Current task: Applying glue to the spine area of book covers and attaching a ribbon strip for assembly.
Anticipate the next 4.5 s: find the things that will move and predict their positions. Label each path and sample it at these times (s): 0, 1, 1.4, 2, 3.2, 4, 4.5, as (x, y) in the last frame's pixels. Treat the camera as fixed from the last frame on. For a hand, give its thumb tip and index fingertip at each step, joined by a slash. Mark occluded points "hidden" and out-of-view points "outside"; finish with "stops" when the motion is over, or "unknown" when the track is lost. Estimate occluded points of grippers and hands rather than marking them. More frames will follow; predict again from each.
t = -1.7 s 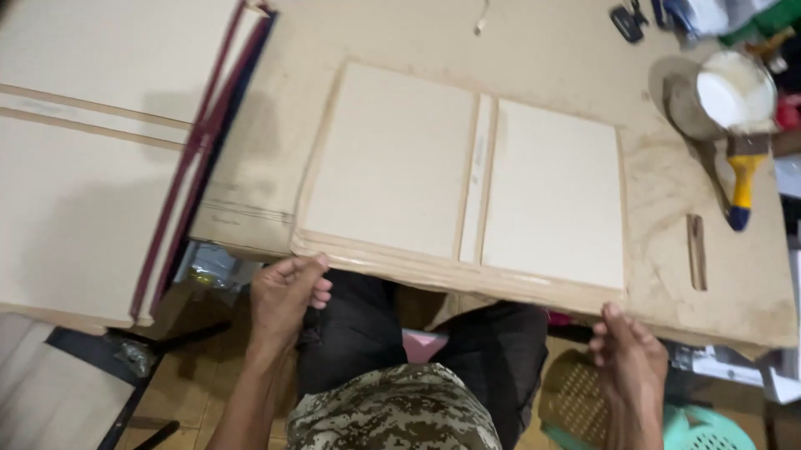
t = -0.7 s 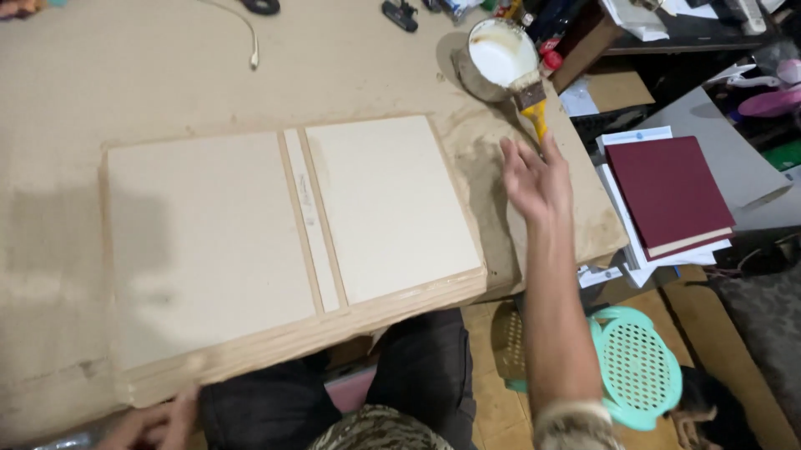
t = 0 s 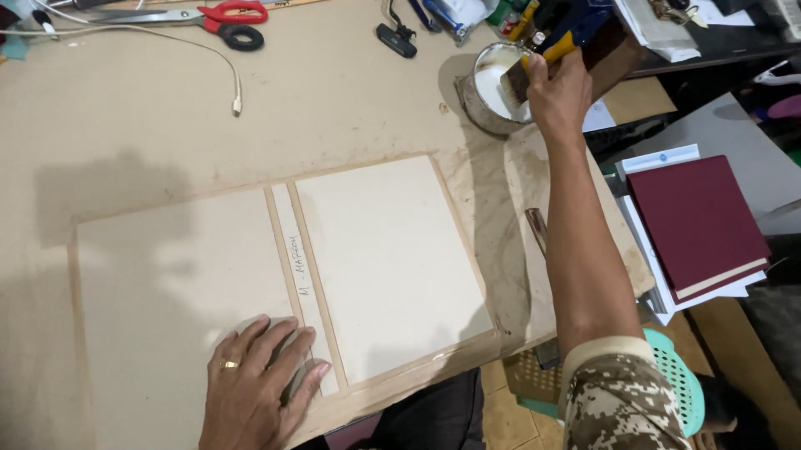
yellow and blue handled glue brush: (554, 53) (582, 59) (576, 78) (508, 410) (558, 369) outside outside
left hand: (321, 368)/(311, 339) (322, 368)/(311, 333) (325, 367)/(314, 330) (335, 363)/(321, 313) (346, 366)/(324, 310) (314, 349)/(335, 311) (293, 377)/(283, 312)
right hand: (533, 56)/(554, 68) (569, 55)/(581, 69) (558, 89)/(572, 95) (478, 396)/(494, 385) (518, 360)/(525, 352) outside outside/(340, 445)

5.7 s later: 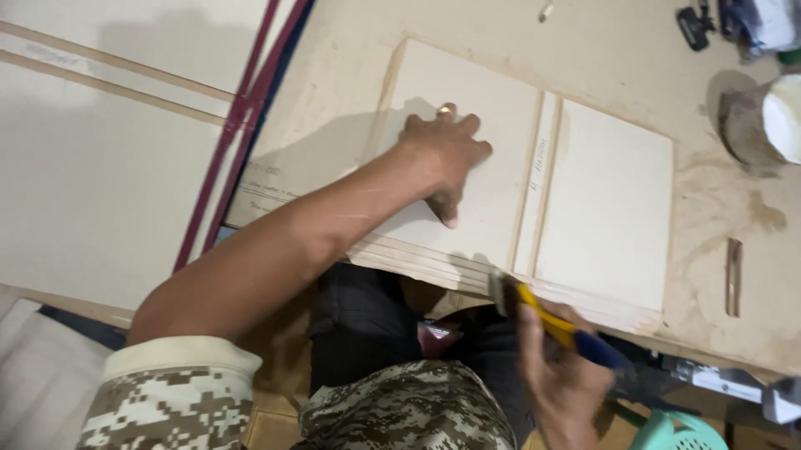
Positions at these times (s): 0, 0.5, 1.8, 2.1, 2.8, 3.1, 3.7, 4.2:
yellow and blue handled glue brush: (551, 325) (375, 273) (331, 322) (359, 298) (613, 302) (579, 290) (748, 354) (730, 369)
left hand: (450, 228)/(476, 159) (448, 228)/(473, 161) (450, 232)/(474, 165) (444, 233)/(481, 157) (436, 224)/(463, 158) (434, 225)/(466, 151) (426, 221)/(454, 154) (428, 222)/(454, 151)
right hand: (525, 313)/(543, 301) (364, 281)/(371, 262) (334, 328)/(332, 307) (343, 303)/(349, 281) (558, 299)/(552, 303) (519, 289)/(520, 290) (692, 336)/(692, 337) (674, 351)/(678, 351)

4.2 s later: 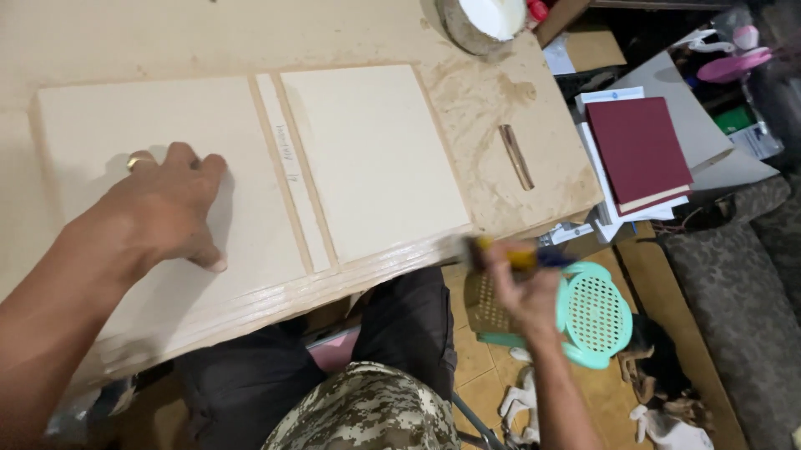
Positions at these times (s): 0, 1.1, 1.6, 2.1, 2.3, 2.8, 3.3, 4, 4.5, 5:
yellow and blue handled glue brush: (516, 257) (129, 442) (529, 89) (536, 76) stops
flat brown folding stick: (516, 156) (516, 156) (516, 156) (516, 156) (516, 156) (516, 156) (516, 156) (516, 156) (518, 154) (436, 190)
cream book cover with labeled spine: (278, 181) (278, 181) (278, 181) (278, 181) (298, 177) (284, 150) (309, 128) (257, 158) (246, 158) (248, 157)
left hand: (218, 271)/(208, 183) (244, 267)/(237, 174) (225, 207)/(211, 121) (222, 112)/(217, 82) (216, 77)/(217, 84) (196, 19)/outside (104, 243)/(58, 90) (380, 256)/(382, 149) (401, 208)/(390, 160) (400, 190)/(396, 163)
right hand: (498, 252)/(501, 249) (132, 434)/(119, 414) (539, 87)/(528, 101) (467, 69)/(463, 70) (433, 77)/(436, 69) (447, 136)/(433, 120) (478, 132)/(486, 143) (426, 123)/(432, 132) (506, 161)/(516, 142) (429, 195)/(421, 181)

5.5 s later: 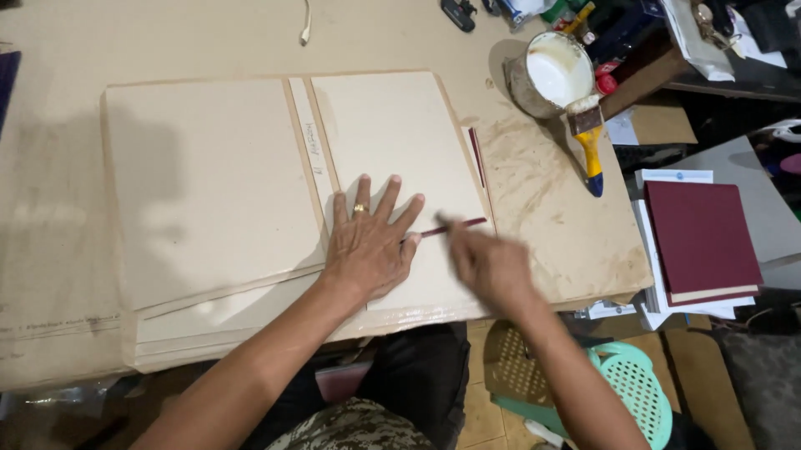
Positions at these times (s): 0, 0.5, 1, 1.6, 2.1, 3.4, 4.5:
flat brown folding stick: (456, 233) (457, 219) (398, 248) (354, 264) (337, 222) (223, 266) (354, 243)
cream book cover with labeled spine: (300, 179) (309, 177) (312, 170) (309, 164) (313, 167) (306, 170) (315, 168)
left hand: (415, 234)/(419, 202) (385, 249)/(383, 205) (362, 236)/(376, 208) (319, 249)/(332, 212) (273, 270)/(286, 223) (157, 291)/(179, 245) (180, 289)/(185, 245)
right hand: (448, 236)/(446, 232) (449, 235)/(451, 237) (399, 248)/(399, 238) (356, 267)/(353, 250) (337, 242)/(350, 241) (244, 279)/(242, 257) (341, 261)/(357, 237)

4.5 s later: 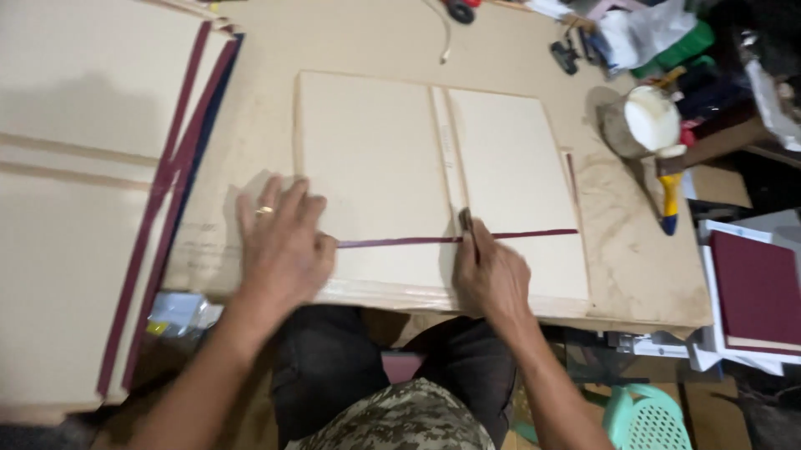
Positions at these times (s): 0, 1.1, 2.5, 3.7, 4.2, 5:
flat brown folding stick: (469, 231) (470, 228) (459, 245) (537, 210) (579, 226) (635, 249)
cream book cover with labeled spine: (441, 162) (441, 162) (441, 162) (421, 128) (29, 205) (28, 153)
left hand: (325, 242)/(332, 207) (440, 273)/(451, 245) (439, 268)/(453, 244) (262, 127)/(241, 94) outside (378, 205)/(376, 153)
right hand: (451, 245)/(459, 230) (466, 241)/(469, 219) (460, 260)/(460, 240) (545, 229)/(542, 211) (629, 222)/(623, 214) (639, 251)/(659, 247)

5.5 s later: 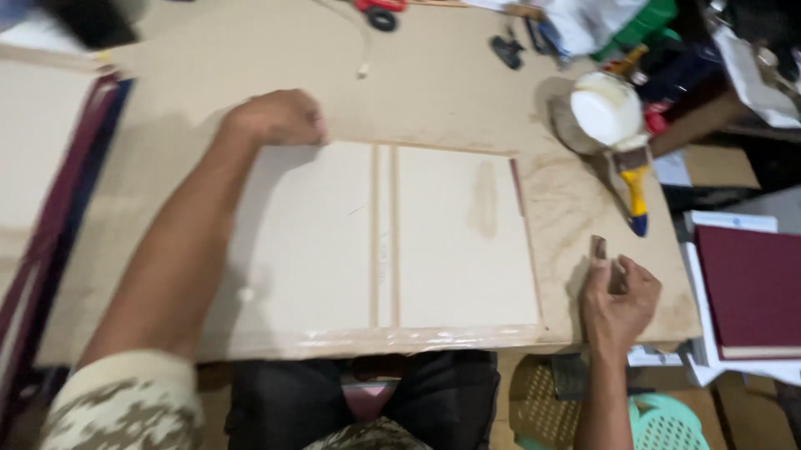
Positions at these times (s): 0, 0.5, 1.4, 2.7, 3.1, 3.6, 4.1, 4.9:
flat brown folding stick: (599, 256) (599, 256) hidden (600, 274) (607, 255) (493, 300) (475, 286) (471, 238)
cream book cover with glue stain: (379, 238) (379, 229) (365, 224) (350, 209) (348, 206) (348, 208) (352, 210) (356, 210)
left hand: (319, 137)/(310, 139) (320, 110)/(311, 112) (309, 133)/(306, 104) (419, 343)/(442, 239) (444, 289)/(459, 257) (469, 280)/(469, 244) (447, 277)/(451, 239) (402, 279)/(412, 244)
right hand: (605, 265)/(618, 257) (594, 246)/(601, 238) (526, 243)/(518, 228) (496, 216)/(493, 207) (590, 251)/(617, 245) (490, 309)/(488, 290) (476, 292)/(474, 275) (469, 254)/(470, 252)

